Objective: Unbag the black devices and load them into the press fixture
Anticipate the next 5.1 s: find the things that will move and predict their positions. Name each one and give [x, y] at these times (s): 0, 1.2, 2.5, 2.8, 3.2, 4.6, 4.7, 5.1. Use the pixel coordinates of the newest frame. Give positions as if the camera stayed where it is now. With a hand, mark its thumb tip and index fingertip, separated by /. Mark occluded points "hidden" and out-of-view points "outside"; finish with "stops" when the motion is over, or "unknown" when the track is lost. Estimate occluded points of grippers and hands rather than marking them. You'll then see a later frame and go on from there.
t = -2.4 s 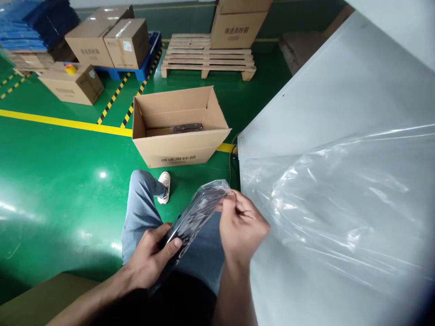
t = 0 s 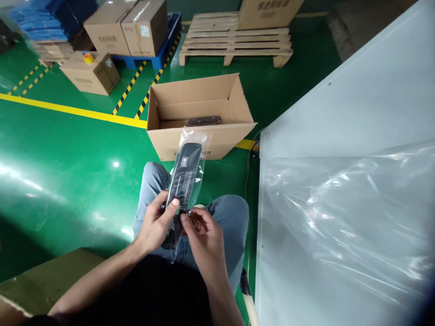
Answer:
long black device in clear plastic bag: [181, 191] [168, 198] [174, 220] [178, 229] [166, 218] [167, 200] [169, 201] [167, 190]
left hand: [179, 197]/[180, 204] [164, 178]/[174, 193] [182, 206]/[180, 209] [187, 222]/[184, 220] [171, 200]/[179, 218] [175, 191]/[171, 186] [177, 196]/[172, 189] [174, 186]/[168, 184]
right hand: [182, 210]/[187, 209] [192, 232]/[189, 218] [218, 197]/[213, 202] [219, 185]/[217, 188] [234, 189]/[231, 181] [212, 229]/[209, 224] [213, 227]/[209, 223] [195, 218]/[201, 208]

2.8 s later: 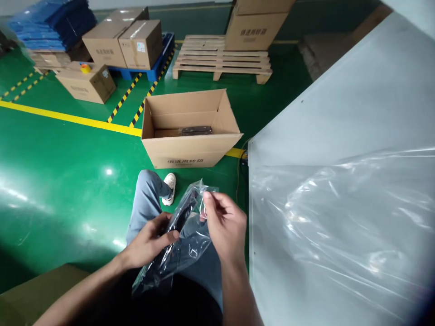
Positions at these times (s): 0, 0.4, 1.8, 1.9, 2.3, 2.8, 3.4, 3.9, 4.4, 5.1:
long black device in clear plastic bag: [170, 235] [159, 225] [159, 206] [161, 208] [160, 197] [161, 196] [164, 195] [170, 193] [166, 190] [149, 184]
left hand: [178, 228]/[176, 226] [163, 207]/[171, 224] [167, 198]/[163, 193] [169, 203]/[164, 196] [166, 193]/[161, 191] unknown
right hand: [208, 192]/[206, 194] [221, 196]/[220, 188] [202, 235]/[200, 230] [203, 232]/[200, 229] [186, 224]/[192, 214] [156, 228]/[152, 231] [160, 224]/[157, 225] [157, 189]/[151, 189] [144, 204]/[145, 197] [171, 230]/[168, 222]

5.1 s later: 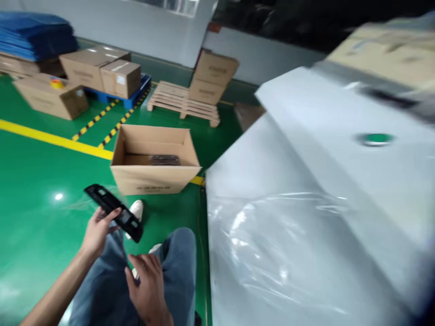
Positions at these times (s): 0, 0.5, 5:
long black device in clear plastic bag: [114, 212] [143, 173] hidden
left hand: [125, 206]/[119, 205] [151, 172]/[145, 169] unknown
right hand: [133, 264]/[130, 254] [180, 243]/[177, 233] outside

